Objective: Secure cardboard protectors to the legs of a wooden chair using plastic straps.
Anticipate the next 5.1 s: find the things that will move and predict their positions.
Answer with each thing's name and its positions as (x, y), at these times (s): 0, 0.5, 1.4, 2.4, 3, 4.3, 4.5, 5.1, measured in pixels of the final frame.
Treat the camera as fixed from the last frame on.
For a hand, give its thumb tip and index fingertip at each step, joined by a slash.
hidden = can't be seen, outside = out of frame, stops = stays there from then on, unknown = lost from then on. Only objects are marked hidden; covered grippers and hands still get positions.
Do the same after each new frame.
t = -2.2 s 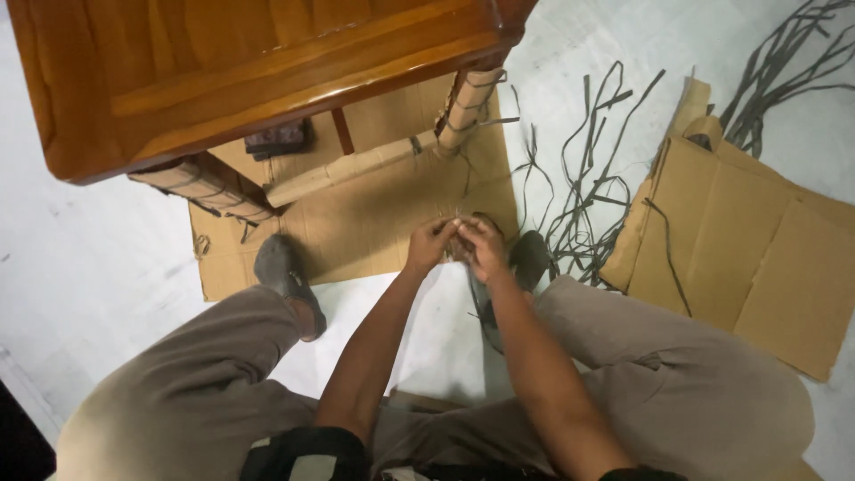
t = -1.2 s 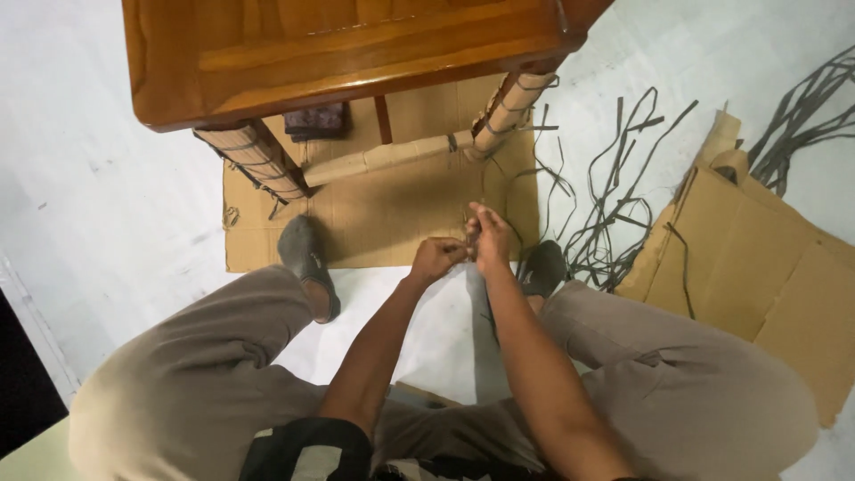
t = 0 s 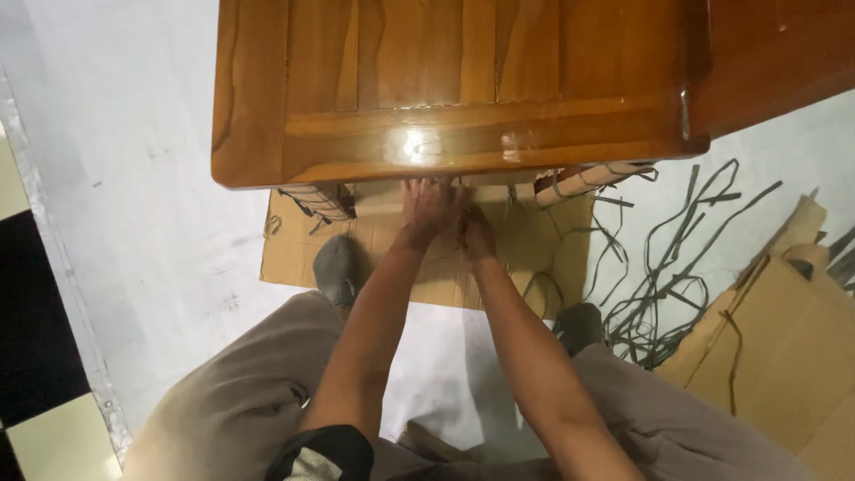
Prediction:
short dark plastic strap: (461, 222) (462, 214) (457, 223) (467, 178) (463, 192) (458, 205) (456, 197) (465, 186)
right hand: (468, 207)/(460, 214) (469, 202)/(468, 207) (456, 225)/(452, 224) (470, 155)/(477, 158) (479, 213)/(472, 209) (456, 213)/(459, 211) (453, 214)/(452, 207) (467, 187)/(467, 186)

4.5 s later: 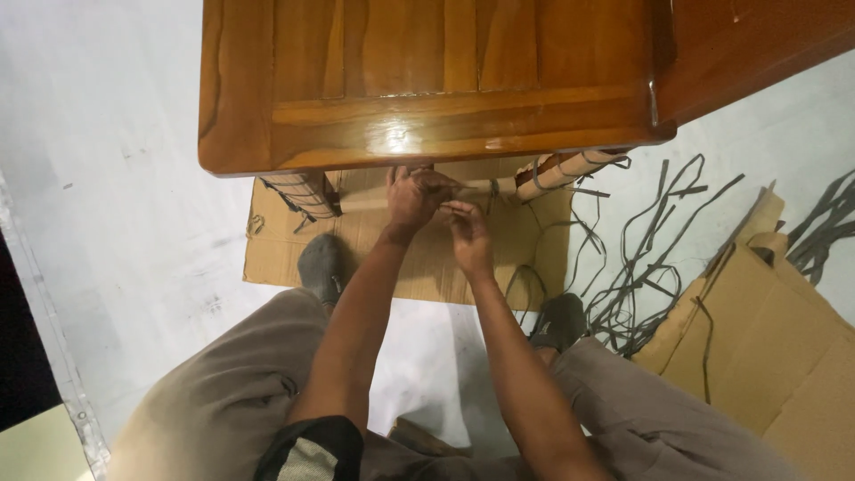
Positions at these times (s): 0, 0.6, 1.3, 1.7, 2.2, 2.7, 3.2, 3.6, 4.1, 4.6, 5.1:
short dark plastic strap: (450, 198) (458, 187) (457, 185) (456, 183) (454, 188) (449, 186) stops
left hand: (456, 191)/(453, 185) (455, 194)/(450, 186) (454, 186)/(450, 181) (454, 190)/(448, 183) (446, 176)/(443, 176) (430, 163)/(429, 170) (450, 175)/(442, 179) (450, 176)/(446, 176) (448, 188)/(448, 183) stops
right hand: (447, 214)/(447, 207) (461, 188)/(461, 187) (457, 198)/(455, 192) (457, 189)/(463, 192) (460, 195)/(463, 197) (459, 207)/(459, 209) (462, 193)/(462, 191) (452, 190)/(453, 188) (455, 191)/(455, 189) (458, 191)/(456, 185) (452, 195)/(451, 187)

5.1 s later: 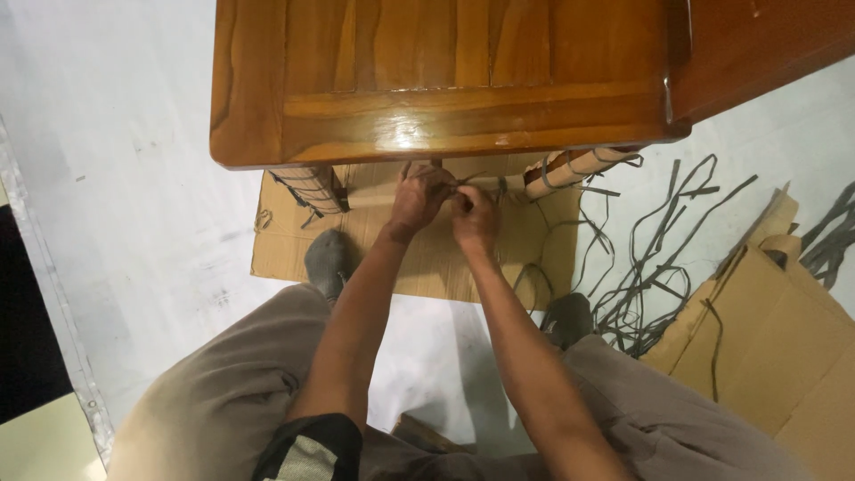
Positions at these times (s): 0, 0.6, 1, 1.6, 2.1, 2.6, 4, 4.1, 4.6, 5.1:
short dark plastic strap: (460, 184) (461, 183) (455, 189) (458, 202) (471, 207) stops
short dark plastic strap: hidden hidden hidden hidden hidden hidden (455, 281) (460, 276) (458, 275) (444, 245)
long dark plastic strap: (529, 267) (529, 267) (529, 267) (529, 267) (529, 267) (498, 301) (478, 340) (478, 344) (504, 286) (504, 286)
left hand: (454, 190)/(453, 186) (456, 188)/(455, 186) (445, 181)/(448, 182) (446, 188)/(441, 179) (448, 192)/(446, 179) (439, 253)/(440, 238) (459, 267)/(456, 260) (461, 269)/(458, 262) (447, 265)/(447, 268) (436, 201)/(434, 188)
right hand: (459, 198)/(457, 190) (456, 193)/(459, 190) (455, 200)/(459, 196) (454, 225)/(459, 223) (490, 270)/(491, 265) (517, 275)/(520, 262) (462, 299)/(460, 291) (467, 285)/(470, 275) (464, 247)/(464, 246) (451, 227)/(449, 232)

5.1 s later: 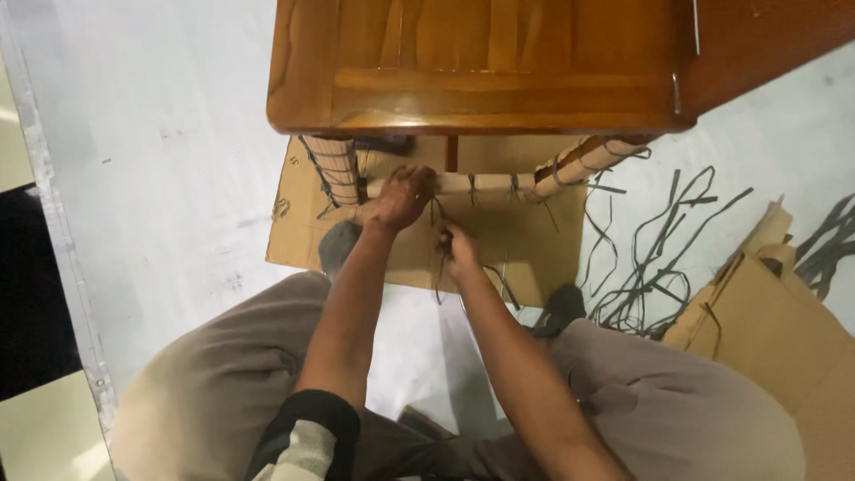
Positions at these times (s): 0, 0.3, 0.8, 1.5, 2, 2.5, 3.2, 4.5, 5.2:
short dark plastic strap: (440, 238) (434, 235) (433, 225) (440, 198) (439, 181) (439, 179) (432, 197) stops
right hand: (446, 220)/(444, 226) (441, 209)/(441, 210) (439, 209)/(444, 209) (441, 209)/(449, 206) (439, 167)/(439, 171) (453, 153)/(449, 162) (429, 198)/(432, 194) (436, 220)/(436, 219) (427, 208)/(430, 205)

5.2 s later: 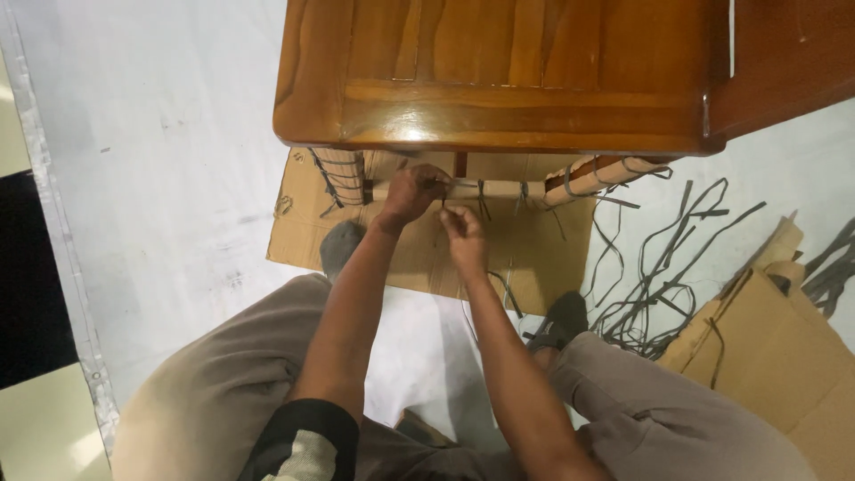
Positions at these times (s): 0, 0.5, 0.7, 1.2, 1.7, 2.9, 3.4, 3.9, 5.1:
short dark plastic strap: (444, 203) (442, 191) (450, 187) (448, 186) (452, 184) (445, 190) (446, 188) (451, 179) (445, 181)
left hand: (448, 186)/(449, 182) (444, 192)/(446, 186) (444, 191)/(445, 187) (447, 185)/(447, 181) (447, 182)/(448, 181) (431, 161)/(431, 169) (443, 169)/(443, 177) (447, 181)/(448, 171) (446, 183)/(442, 180)
right hand: (442, 212)/(445, 208) (446, 196)/(444, 197) (452, 189)/(453, 186) (454, 188)/(454, 185) (459, 183)/(455, 186) (455, 206)/(451, 211) (451, 189)/(453, 189) (451, 187)/(454, 185) (450, 188)/(449, 181)

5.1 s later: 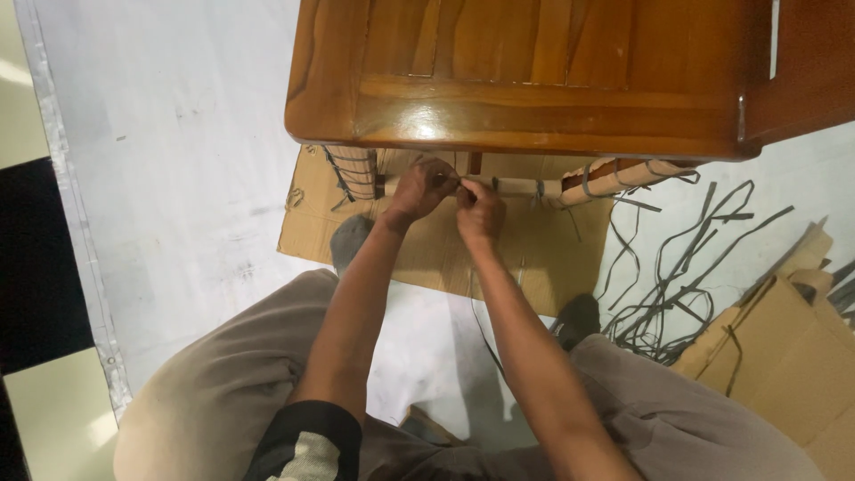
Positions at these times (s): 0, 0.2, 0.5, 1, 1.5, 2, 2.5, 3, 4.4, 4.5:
short dark plastic strap: (457, 182) (460, 181) (464, 177) (457, 183) (456, 183) (457, 188) (459, 203) (463, 215) stops
long dark plastic strap: (473, 305) (473, 305) (473, 305) (473, 305) (473, 305) (473, 305) (473, 305) (473, 305) (517, 393) (525, 397)
left hand: (457, 183)/(454, 180) (458, 183)/(454, 179) (455, 180)/(455, 176) (451, 174)/(454, 177) (455, 181)/(456, 179) (452, 179)/(455, 177) (451, 182)/(453, 182) (452, 190)/(456, 186) (475, 286)/(485, 282) (475, 289)/(486, 286)
right hand: (461, 189)/(461, 181) (462, 189)/(462, 182) (461, 189)/(462, 183) (461, 184)/(464, 187) (458, 185)/(459, 186) (460, 196)/(464, 196) (461, 215)/(460, 216) (466, 240)/(467, 240) (543, 283)/(541, 280) (565, 284)/(569, 280)

